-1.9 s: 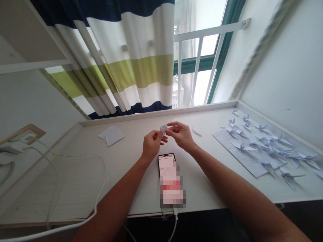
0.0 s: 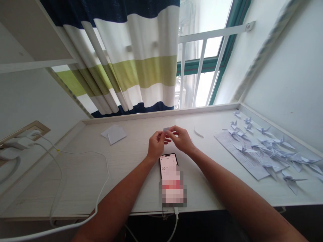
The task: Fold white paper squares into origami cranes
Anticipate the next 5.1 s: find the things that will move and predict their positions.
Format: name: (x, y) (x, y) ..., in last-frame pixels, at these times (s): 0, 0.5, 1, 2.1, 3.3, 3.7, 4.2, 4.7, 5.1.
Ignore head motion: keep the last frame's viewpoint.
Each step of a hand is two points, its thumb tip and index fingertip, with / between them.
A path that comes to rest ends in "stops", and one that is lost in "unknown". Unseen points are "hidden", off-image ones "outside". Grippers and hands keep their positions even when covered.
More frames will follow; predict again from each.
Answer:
right hand: (166, 131)/(167, 134) (167, 130)/(171, 131) (167, 130)/(167, 127) (169, 127)/(166, 128) (167, 129)/(167, 133) (167, 130)/(166, 132) (168, 129)/(166, 132) (166, 130)/(166, 133) (172, 124)/(167, 128)

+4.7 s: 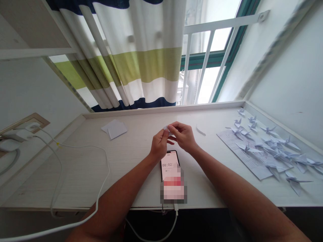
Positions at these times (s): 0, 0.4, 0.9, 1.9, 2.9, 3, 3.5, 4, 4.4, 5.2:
left hand: (167, 128)/(174, 129) (165, 126)/(171, 126) (164, 126)/(169, 126) (166, 126)/(166, 126) (167, 128)/(167, 133) (167, 128)/(166, 133) (163, 126)/(166, 128) (165, 126)/(166, 128) (171, 133)/(172, 129) (169, 130)/(168, 130)
right hand: (168, 126)/(168, 129) (174, 120)/(169, 124) (168, 128)/(166, 125) (168, 126)/(168, 128) (167, 128)/(167, 132) (167, 129)/(166, 132) (167, 136)/(162, 133) (167, 135)/(165, 135) (170, 126)/(170, 129) (168, 130)/(166, 132)

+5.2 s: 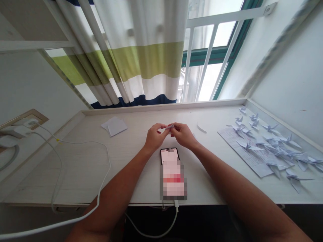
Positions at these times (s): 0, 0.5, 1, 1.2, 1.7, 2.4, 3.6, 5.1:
partly folded white origami paper: (170, 127) (167, 130) (168, 131) (167, 133) (167, 135) stops
left hand: (170, 128)/(169, 127) (170, 130)/(169, 128) (169, 132)/(166, 131) (167, 134)/(165, 133) (165, 137)/(166, 135) (165, 138)/(166, 134) (164, 139)/(168, 140) (166, 141)/(165, 141)
right hand: (169, 128)/(167, 130) (169, 130)/(167, 128) (170, 131)/(168, 129) (170, 133)/(167, 132) (168, 136)/(168, 136) (169, 138)/(166, 140) (169, 140)/(167, 142) (170, 140)/(169, 142)

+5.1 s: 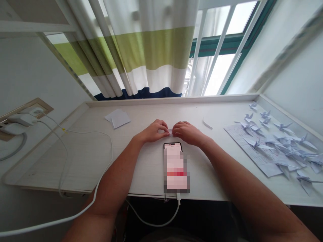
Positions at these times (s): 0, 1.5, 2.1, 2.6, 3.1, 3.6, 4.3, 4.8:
left hand: (170, 135)/(169, 135) (167, 131)/(166, 131) (163, 133)/(169, 134) (165, 134)/(166, 136) (164, 135)/(165, 136) (162, 133)/(164, 132) (165, 134)/(162, 139) (162, 135)/(159, 139)

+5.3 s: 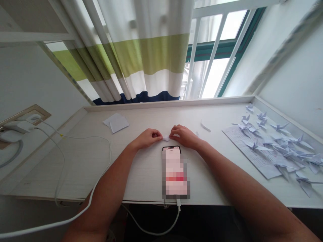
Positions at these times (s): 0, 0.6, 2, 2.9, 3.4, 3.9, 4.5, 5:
partly folded white origami paper: (166, 138) (166, 137) (166, 129) (168, 130) (168, 128) (169, 129) (165, 124) (168, 130)
left hand: (164, 138)/(163, 140) (163, 139)/(163, 138) (168, 129)/(164, 131) (171, 131)/(169, 135) (173, 133)/(170, 131) (172, 130)/(172, 133) (167, 126)/(169, 131) (168, 130)/(169, 135)
right hand: (171, 137)/(169, 139) (171, 137)/(166, 134) (168, 127)/(167, 130) (168, 126)/(169, 130) (168, 124)/(170, 129) (168, 124)/(171, 130) (169, 129)/(166, 126) (169, 130)/(171, 131)

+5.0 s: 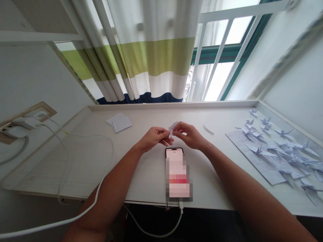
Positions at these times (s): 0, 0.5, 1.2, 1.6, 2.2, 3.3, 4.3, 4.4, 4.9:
left hand: (172, 131)/(172, 136) (175, 135)/(175, 135) (174, 137)/(173, 137) (176, 135)/(175, 137) (177, 137)/(175, 139) (178, 136)/(175, 139) (178, 136)/(172, 140) (178, 137)/(172, 140) (178, 134)/(175, 136)
right hand: (173, 132)/(175, 133) (173, 132)/(175, 133) (176, 127)/(179, 124) (173, 130)/(174, 133) (174, 128)/(175, 133) (174, 129)/(174, 132) (175, 126)/(173, 133) (174, 127)/(172, 133) (173, 126)/(171, 129)

